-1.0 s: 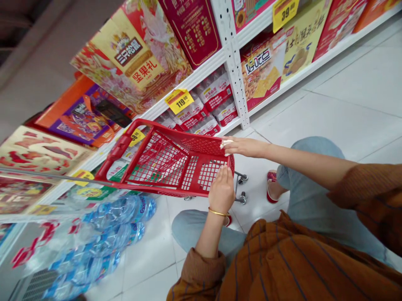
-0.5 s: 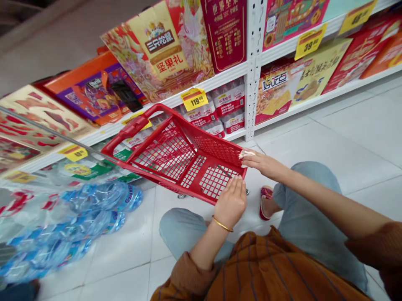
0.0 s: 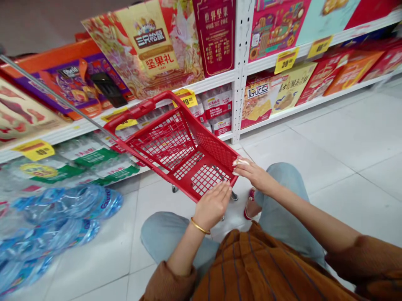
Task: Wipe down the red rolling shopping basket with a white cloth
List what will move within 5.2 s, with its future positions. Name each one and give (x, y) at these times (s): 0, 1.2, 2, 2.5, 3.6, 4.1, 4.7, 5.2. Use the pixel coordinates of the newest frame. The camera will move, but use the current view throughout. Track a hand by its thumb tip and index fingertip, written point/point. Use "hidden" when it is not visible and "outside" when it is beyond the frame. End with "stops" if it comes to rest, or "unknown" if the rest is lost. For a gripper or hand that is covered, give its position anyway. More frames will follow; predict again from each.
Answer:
red rolling shopping basket: (181, 152) (189, 147) (187, 148) (186, 148) (196, 146) (200, 147) (197, 141) (195, 140)
white cloth: (241, 162) (229, 180) (219, 167) (220, 169) (213, 176) (213, 176) (208, 177) (208, 179)
left hand: (224, 199)/(231, 189) (223, 194)/(218, 186) (212, 196)/(212, 193) (222, 190)/(220, 189) (206, 206)/(206, 207) (203, 206)/(204, 206) (207, 203)/(206, 188) (205, 204)/(204, 188)
right hand: (242, 174)/(231, 172) (234, 191)/(223, 188) (226, 175)/(215, 176) (227, 178)/(216, 178) (216, 188)/(208, 186) (217, 189)/(206, 186) (212, 190)/(202, 188) (211, 190)/(202, 188)

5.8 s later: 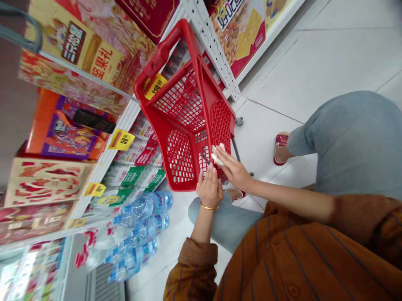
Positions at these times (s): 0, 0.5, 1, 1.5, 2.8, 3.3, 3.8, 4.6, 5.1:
white cloth: (217, 156) (223, 165) (215, 168) (215, 174) (224, 168) (218, 174) (221, 159) (222, 157) (215, 154)
left hand: (218, 180)/(215, 169) (216, 178)/(215, 165) (210, 186)/(214, 173) (207, 187)/(213, 174) (211, 189)/(216, 180) (212, 185)/(218, 179) (214, 183)/(216, 171) (210, 178)/(215, 170) (211, 177)/(216, 169)
right hand: (221, 166)/(214, 151) (226, 178)/(217, 166) (220, 182)/(213, 172) (220, 184)/(210, 180) (225, 173)/(221, 162) (220, 182)/(213, 170) (223, 165)/(217, 153) (225, 162)/(220, 151) (217, 163)/(209, 151)

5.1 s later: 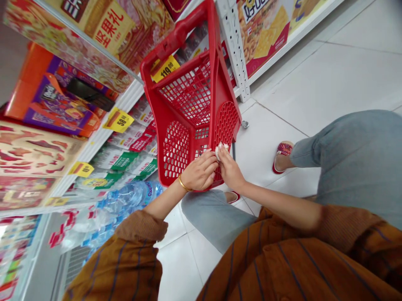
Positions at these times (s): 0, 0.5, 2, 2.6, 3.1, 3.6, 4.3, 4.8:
red rolling shopping basket: (193, 115) (192, 120) (193, 113) (197, 111) stops
white cloth: (220, 151) (221, 168) (219, 155) (219, 130) (219, 133) (221, 160) (221, 146) (226, 161)
left hand: (213, 174)/(219, 167) (211, 176)/(218, 169) (211, 171)/(220, 156) (213, 144)/(221, 128) (215, 148)/(224, 136) (218, 157)/(223, 150) (218, 159)/(220, 155) (222, 164)/(223, 150)
right hand: (221, 161)/(215, 147) (225, 175)/(215, 163) (219, 170)/(209, 156) (218, 135)/(217, 121) (218, 147)/(215, 132) (227, 170)/(219, 155) (222, 159)/(220, 143) (228, 169)/(224, 155)

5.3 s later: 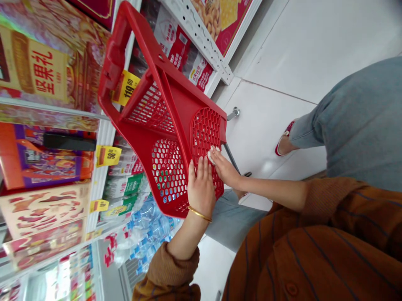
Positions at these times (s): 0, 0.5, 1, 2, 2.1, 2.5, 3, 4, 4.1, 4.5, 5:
red rolling shopping basket: (170, 125) (170, 128) (170, 126) (174, 130) (175, 131) (174, 129) (171, 130) (172, 134) (173, 134) stops
white cloth: (212, 155) (217, 175) (217, 149) (209, 139) (209, 140) (210, 152) (205, 135) (208, 155) (206, 138) (199, 137) (201, 150)
left hand: (214, 182)/(211, 164) (214, 177)/(215, 159) (212, 178)/(212, 161) (205, 158)/(204, 140) (206, 158)/(204, 140) (204, 159)/(203, 142) (198, 156)/(202, 141) (195, 157)/(196, 139) (194, 158)/(195, 140) (192, 159)/(198, 140) (199, 153)/(197, 141)
right hand: (216, 163)/(208, 150) (225, 185)/(214, 174) (220, 158)/(212, 143) (208, 144)/(204, 133) (208, 146)/(204, 134) (214, 160)/(206, 148) (205, 143)/(201, 131) (211, 163)/(202, 153) (206, 146)/(200, 133) (201, 145)/(191, 133) (207, 162)/(195, 149)

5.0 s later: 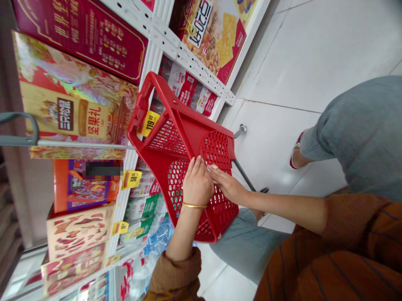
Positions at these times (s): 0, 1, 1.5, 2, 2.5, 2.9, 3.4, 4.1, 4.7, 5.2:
white cloth: (212, 171) (208, 145) (215, 161) (214, 142) (218, 158) (224, 143) (221, 146) (226, 143) (225, 156) (225, 133)
left hand: (209, 174)/(208, 163) (207, 160)/(210, 151) (211, 161)/(212, 148) (212, 162)/(212, 150) (212, 160)/(213, 149) (217, 161)/(217, 152) (217, 161)/(219, 152) (218, 162)/(219, 154) (217, 161)/(222, 151) (219, 158)/(219, 145)
right hand: (218, 182)/(206, 171) (211, 154)/(203, 142) (220, 170)/(209, 160) (214, 149)/(208, 139) (223, 167)/(213, 154) (224, 148)/(221, 141) (221, 154)/(216, 144) (226, 149)/(222, 140) (228, 164)/(220, 154) (224, 138)/(220, 129)

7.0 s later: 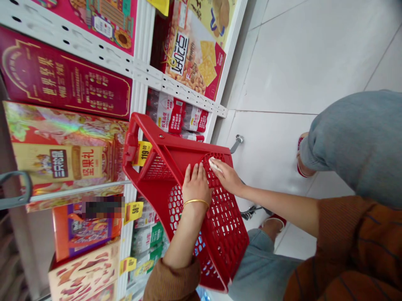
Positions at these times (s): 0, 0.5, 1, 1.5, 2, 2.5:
red rolling shopping basket: (190, 194) (186, 195) (184, 201) (183, 204) (184, 205) (182, 202)
white cloth: (214, 163) (205, 160) (198, 154) (193, 163) (180, 155) (177, 166)
left hand: (210, 186)/(205, 168) (204, 185)/(200, 170) (201, 190)/(196, 173) (195, 193)/(192, 170) (194, 193)/(188, 169) (194, 193)/(183, 170)
right hand: (214, 168)/(207, 159) (205, 168)/(196, 159) (196, 157)/(194, 152) (193, 169)/(187, 163) (182, 161)/(175, 151) (183, 171)/(173, 163)

